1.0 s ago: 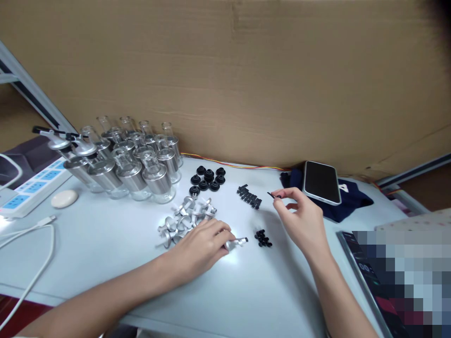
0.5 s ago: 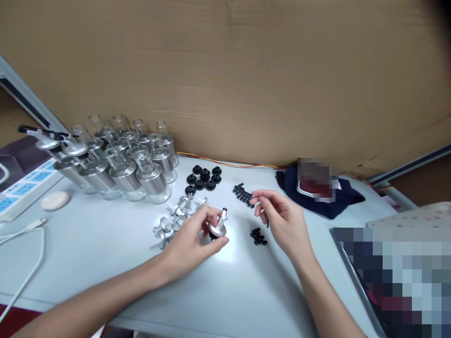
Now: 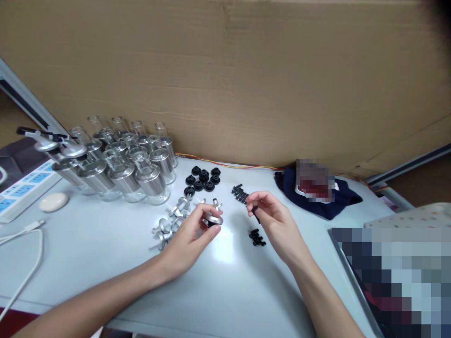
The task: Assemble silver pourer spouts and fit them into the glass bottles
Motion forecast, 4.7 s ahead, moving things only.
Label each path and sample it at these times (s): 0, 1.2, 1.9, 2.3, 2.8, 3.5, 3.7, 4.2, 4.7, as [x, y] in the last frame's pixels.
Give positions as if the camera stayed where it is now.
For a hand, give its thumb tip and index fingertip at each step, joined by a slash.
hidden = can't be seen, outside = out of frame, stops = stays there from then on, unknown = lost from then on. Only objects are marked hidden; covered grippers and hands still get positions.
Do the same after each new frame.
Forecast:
silver pourer spout: [214, 217] [226, 228] [230, 237] [231, 239] [224, 225] [225, 228] [228, 222] stops
black spout lever cap: [256, 215] [238, 229] [240, 225] [240, 224] [229, 209] [228, 211] [232, 206] [223, 205] [224, 204]
left hand: [217, 225]/[217, 220] [228, 244]/[219, 204] [231, 256]/[232, 205] [231, 259]/[237, 214] [229, 247]/[224, 203] [230, 252]/[224, 205] [222, 240]/[225, 207] [213, 222]/[224, 217] [217, 228]/[225, 215]
right hand: [254, 211]/[250, 203] [236, 224]/[236, 219] [237, 218]/[231, 217] [237, 218]/[234, 219] [226, 236]/[226, 205] [226, 239]/[233, 220] [231, 231]/[239, 219] [233, 226]/[223, 222] [236, 223]/[229, 219]

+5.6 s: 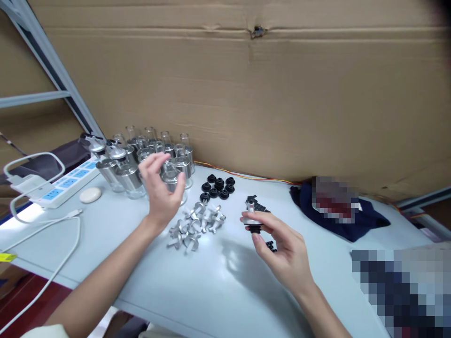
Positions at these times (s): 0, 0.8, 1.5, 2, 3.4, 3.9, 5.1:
silver pourer spout: [252, 218] [290, 204] [279, 220] [275, 225] [270, 238] [263, 243] [149, 159]
black spout lever cap: [252, 200] [305, 193] [298, 205] [291, 208] [286, 231] [279, 236] [148, 137]
glass bottle with steel sleeve: [174, 184] [240, 245] [250, 249] [249, 247] [248, 253] [245, 256] [153, 204]
left hand: [183, 174]/[171, 155] [254, 225]/[253, 214] [271, 258]/[269, 195] [265, 256]/[279, 219] [264, 258]/[271, 246] [257, 252]/[262, 252] [163, 182]/[159, 159]
right hand: [253, 232]/[246, 220] [277, 218]/[286, 198] [266, 250]/[292, 216] [263, 248]/[281, 223] [264, 272]/[276, 238] [252, 251]/[261, 241] [238, 223]/[237, 206]

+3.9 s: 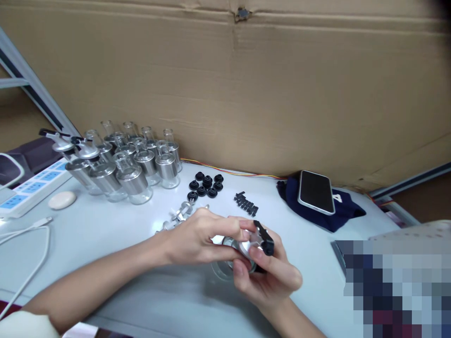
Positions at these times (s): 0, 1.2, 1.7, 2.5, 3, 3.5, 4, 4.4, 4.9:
silver pourer spout: [248, 246] [104, 163] [94, 163] [114, 162] [124, 157] [118, 155] stops
black spout lever cap: [264, 238] [106, 135] [93, 149] [113, 154] [113, 149] [113, 144] stops
glass bottle with steel sleeve: [231, 258] [119, 215] [102, 200] [121, 190] [132, 182] stops
glass bottle with steel sleeve: [133, 181] [133, 181] [133, 181] [133, 181] [138, 189] [121, 176] [223, 243] [230, 245] [232, 242]
left hand: [243, 255]/[247, 254] [128, 190]/[122, 161] [105, 175]/[103, 160] [115, 168]/[121, 160] [117, 160]/[131, 153] [74, 131]/[81, 114] [228, 227]/[242, 190] [239, 226]/[244, 225] [238, 224]/[247, 224]
right hand: [237, 254]/[244, 246] [224, 224]/[222, 208] [131, 179]/[118, 164] [148, 173]/[146, 165] [153, 178]/[148, 167] [181, 159]/[196, 123] [246, 223]/[261, 195] [257, 214]/[254, 219] [261, 241]/[255, 240]

